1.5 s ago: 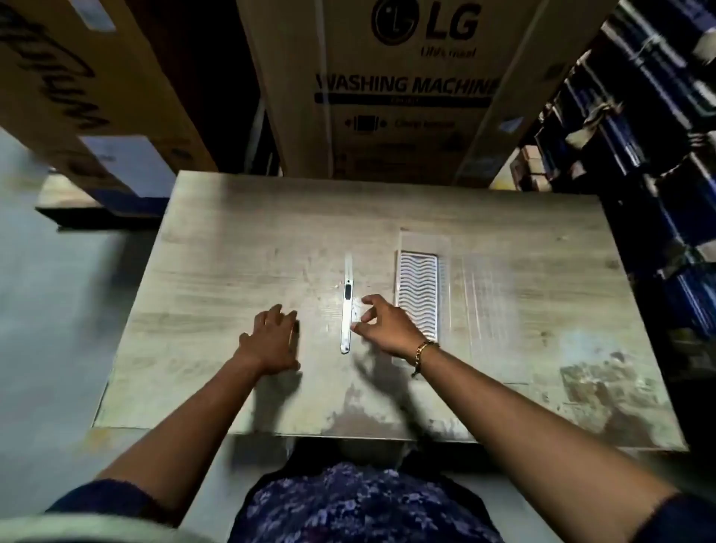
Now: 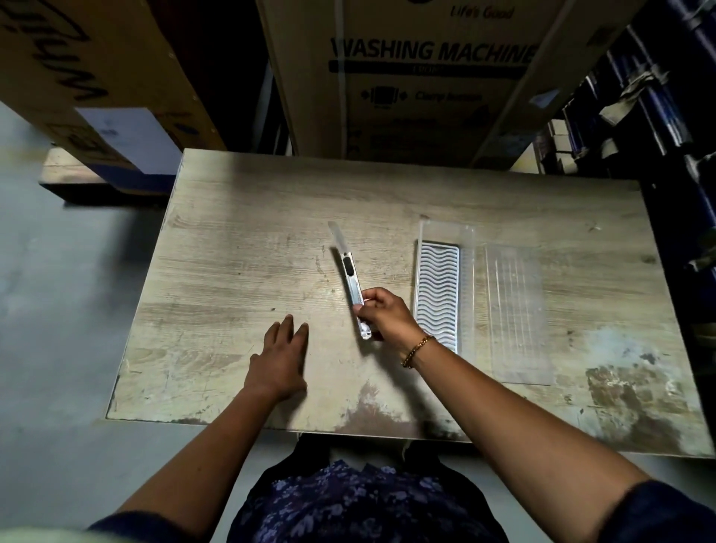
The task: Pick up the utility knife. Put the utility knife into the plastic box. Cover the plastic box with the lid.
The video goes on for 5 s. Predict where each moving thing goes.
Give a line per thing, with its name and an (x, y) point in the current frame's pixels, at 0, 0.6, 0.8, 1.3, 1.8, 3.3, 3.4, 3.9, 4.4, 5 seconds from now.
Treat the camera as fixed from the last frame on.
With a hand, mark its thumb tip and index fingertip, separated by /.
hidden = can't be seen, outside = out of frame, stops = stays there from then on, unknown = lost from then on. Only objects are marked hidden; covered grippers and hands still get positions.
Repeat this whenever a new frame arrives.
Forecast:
silver utility knife: (356, 291) (415, 238) (428, 228) (427, 235) (447, 234) (437, 304) (439, 307) stops
clear plastic lid: (518, 313) (518, 313) (518, 313) (518, 313) (518, 313) (518, 313) (518, 313) (522, 317) (509, 267) (455, 297)
left hand: (300, 383)/(302, 323) (301, 383)/(303, 321) (303, 385)/(303, 321) (303, 385)/(303, 320) (304, 386)/(303, 320) (345, 374)/(337, 325) (346, 373)/(338, 326) (367, 370)/(355, 349) (455, 314)/(447, 294) (420, 337)/(416, 312)
right hand: (353, 307)/(358, 301) (424, 230)/(406, 267) (432, 219)/(424, 265) (433, 257)/(417, 231) (456, 256)/(442, 223) (441, 312)/(440, 309) (448, 307)/(445, 306) (504, 360)/(553, 357) (511, 316)/(523, 296) (466, 332)/(474, 319)

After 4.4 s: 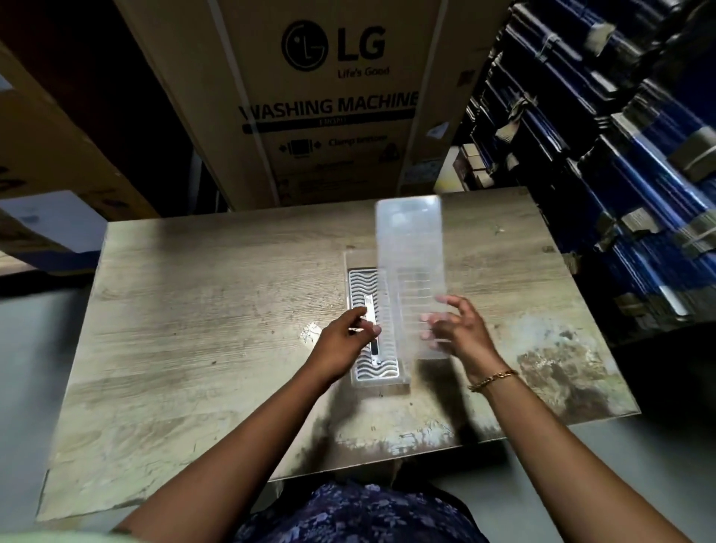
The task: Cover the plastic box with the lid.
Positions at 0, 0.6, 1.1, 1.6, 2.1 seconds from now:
clear plastic lid: (411, 278) (377, 314) stops
left hand: (376, 330)/(370, 313) (356, 359)/(350, 335) (354, 361)/(349, 339) (357, 371)/(349, 303) (359, 357)/(351, 288)
right hand: (427, 321)/(436, 301) (398, 345)/(405, 331) (393, 345)/(400, 332) (407, 362)/(396, 296) (407, 354)/(395, 284)

